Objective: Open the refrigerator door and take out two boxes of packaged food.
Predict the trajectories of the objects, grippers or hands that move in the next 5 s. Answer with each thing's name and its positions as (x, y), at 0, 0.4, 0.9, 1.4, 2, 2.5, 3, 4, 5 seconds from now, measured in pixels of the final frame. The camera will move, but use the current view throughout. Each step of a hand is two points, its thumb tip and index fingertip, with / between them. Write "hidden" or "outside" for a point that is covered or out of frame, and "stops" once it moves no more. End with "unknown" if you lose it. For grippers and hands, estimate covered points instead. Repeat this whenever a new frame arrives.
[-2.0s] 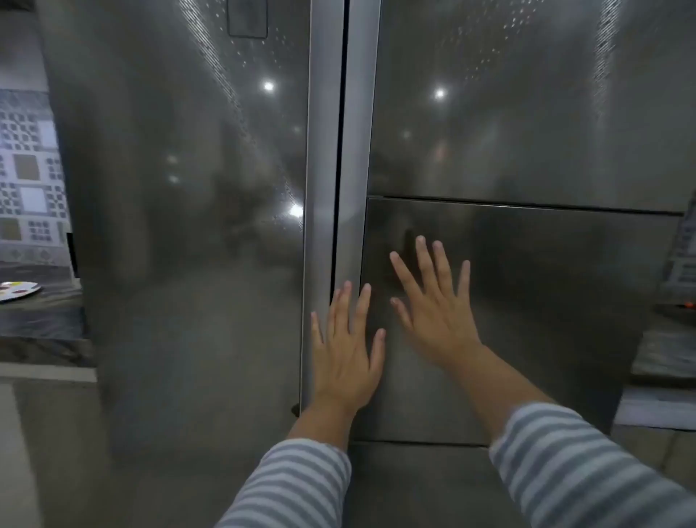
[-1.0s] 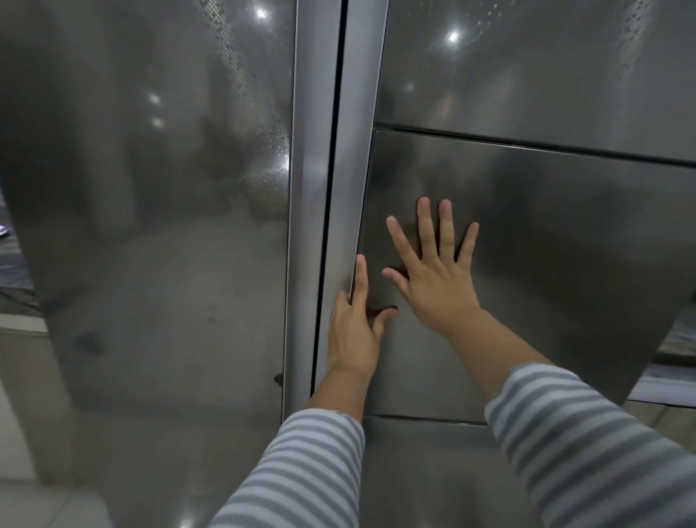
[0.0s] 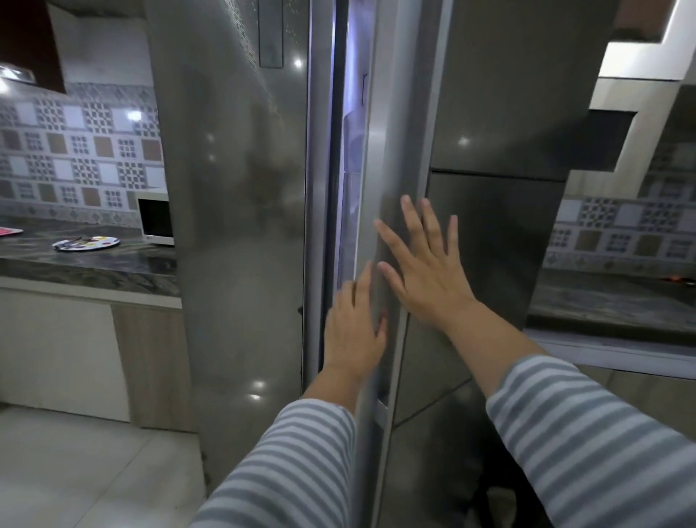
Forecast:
stainless steel refrigerator door: (473, 261) (499, 271) (567, 293) (584, 300) (558, 337) stops
clear plastic sandwich box: hidden (384, 216) (384, 216) (384, 216) (384, 216) (384, 216) (384, 216) (385, 216) (376, 230)
clear plastic sandwich box: hidden (409, 218) (409, 218) (409, 218) (409, 218) (409, 218) (409, 218) (407, 218) (405, 234)
left hand: (386, 313)/(367, 260) (488, 342)/(405, 260) (596, 387)/(532, 278) (652, 398)/(594, 290) (379, 415)/(384, 397) (345, 368)/(348, 352) (377, 282)/(378, 272) (392, 219)/(378, 200) (388, 236)/(371, 212)
right hand: (381, 262)/(381, 218) (427, 257)/(429, 197) (577, 311)/(582, 235) (633, 321)/(645, 247) (427, 423)/(416, 390) (379, 371)/(382, 357) (396, 283)/(400, 278) (400, 210)/(410, 202) (392, 231)/(409, 213)

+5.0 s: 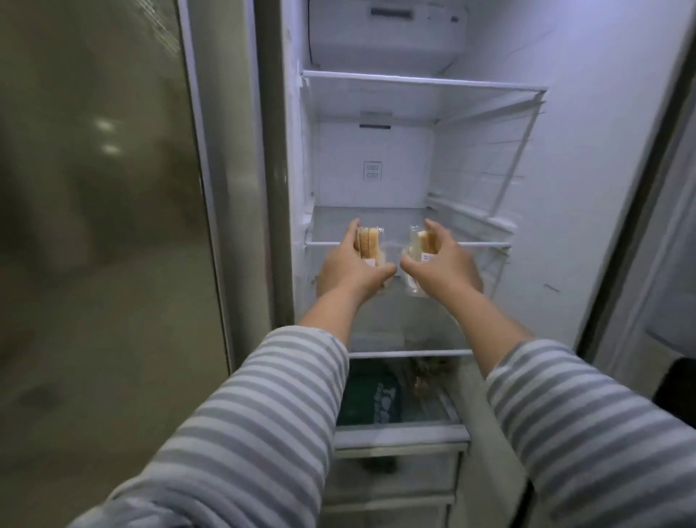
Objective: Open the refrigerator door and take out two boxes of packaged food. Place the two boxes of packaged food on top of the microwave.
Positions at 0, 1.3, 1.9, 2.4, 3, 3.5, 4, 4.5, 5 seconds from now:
clear plastic sandwich box: (369, 253) hidden hidden outside outside outside outside (25, 181) outside
clear plastic sandwich box: (421, 256) outside outside outside outside outside (39, 179) (56, 183) (40, 184)
right hand: (403, 255)/(428, 217) outside outside outside outside outside (17, 176)/(41, 160) (37, 182)/(58, 168) (1, 193)/(18, 185)

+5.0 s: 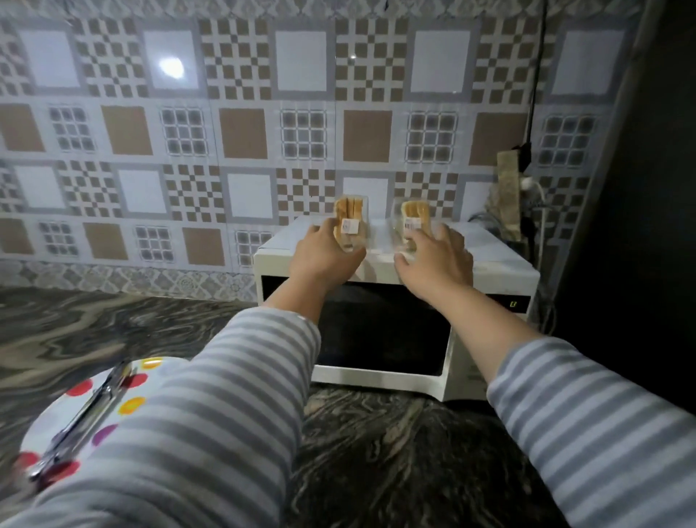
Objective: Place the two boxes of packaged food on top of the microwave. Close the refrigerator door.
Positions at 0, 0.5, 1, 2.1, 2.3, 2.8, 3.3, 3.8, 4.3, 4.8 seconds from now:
left hand: (360, 244)/(337, 217) (356, 502)/(346, 465) outside unknown
right hand: (397, 250)/(407, 230) (409, 508)/(404, 493) unknown

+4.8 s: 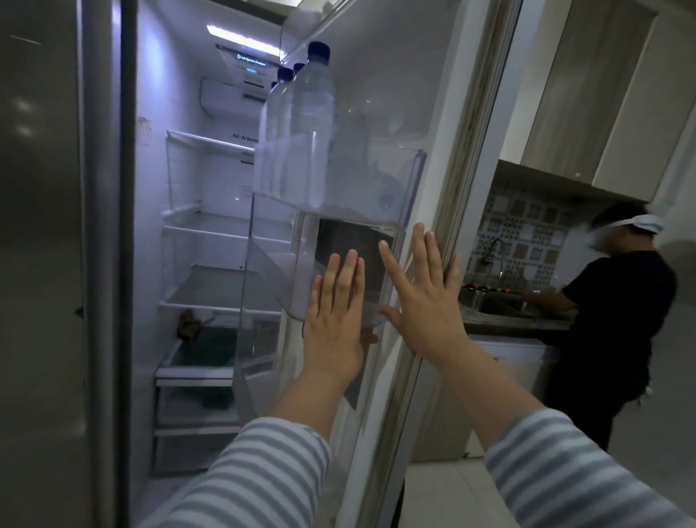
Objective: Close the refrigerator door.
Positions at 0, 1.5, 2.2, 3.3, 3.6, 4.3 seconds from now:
stainless steel refrigerator door: (364, 272) (235, 255) (240, 247) (219, 240) (204, 251) (204, 251)
left hand: (365, 328)/(356, 257) (158, 343)/(125, 284) (160, 314)/(126, 269) (164, 288)/(137, 249) (119, 309)/(100, 270) outside
right hand: (380, 309)/(387, 240) (171, 284)/(182, 237) (165, 278)/(156, 240) (166, 270)/(158, 235) (132, 304)/(126, 272) outside

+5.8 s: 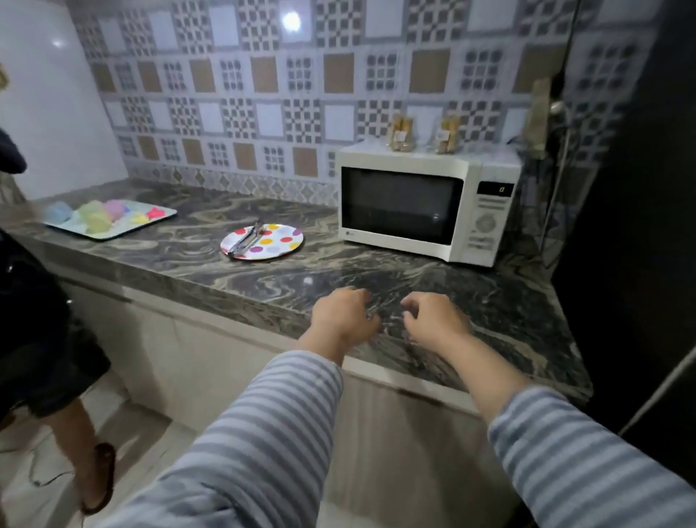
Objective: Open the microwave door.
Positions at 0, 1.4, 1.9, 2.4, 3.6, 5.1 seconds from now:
white microwave door with dark window: (399, 205) (391, 208) (387, 209) (390, 214) (380, 229) hidden
left hand: (379, 314)/(368, 296) (476, 207)/(465, 170) (465, 216)/(470, 171) (467, 215)/(465, 173) (390, 176)/(396, 161) (366, 158)/(371, 146)
right hand: (404, 310)/(398, 302) (483, 180)/(487, 151) (485, 180)/(487, 152) (490, 180)/(487, 152) (404, 173)/(411, 165) (388, 164)/(395, 161)

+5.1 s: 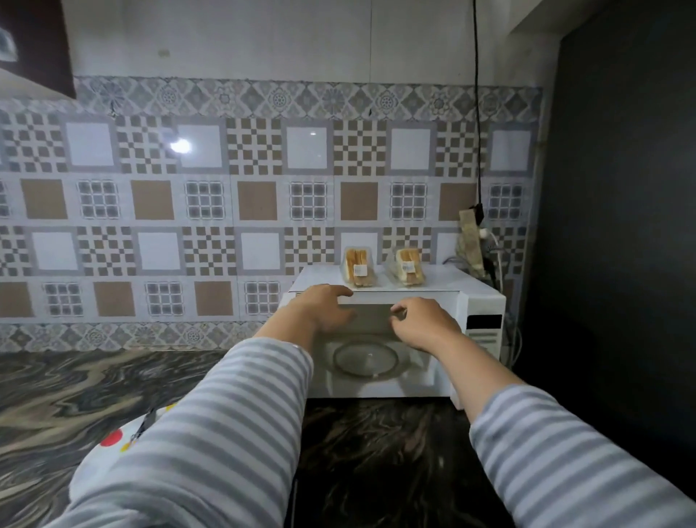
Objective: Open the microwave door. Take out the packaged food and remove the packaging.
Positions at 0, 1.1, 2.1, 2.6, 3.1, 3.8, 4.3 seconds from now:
clear plastic sandwich box: (358, 267) (364, 266) (416, 438) (432, 473) (430, 473) (427, 476) (427, 482)
clear plastic sandwich box: (408, 266) (403, 265) (478, 438) (500, 468) (499, 458) (506, 470) (506, 470)
left hand: (355, 311)/(351, 291) (374, 266)/(358, 243) (438, 434)/(410, 396) (457, 485)/(426, 438) (435, 467)/(406, 430) (438, 524)/(401, 473) (435, 527)/(398, 473)
right hand: (390, 318)/(390, 310) (392, 264)/(403, 244) (459, 435)/(469, 394) (483, 477)/(488, 430) (476, 466)/(472, 427) (453, 520)/(444, 520) (453, 521)/(449, 527)

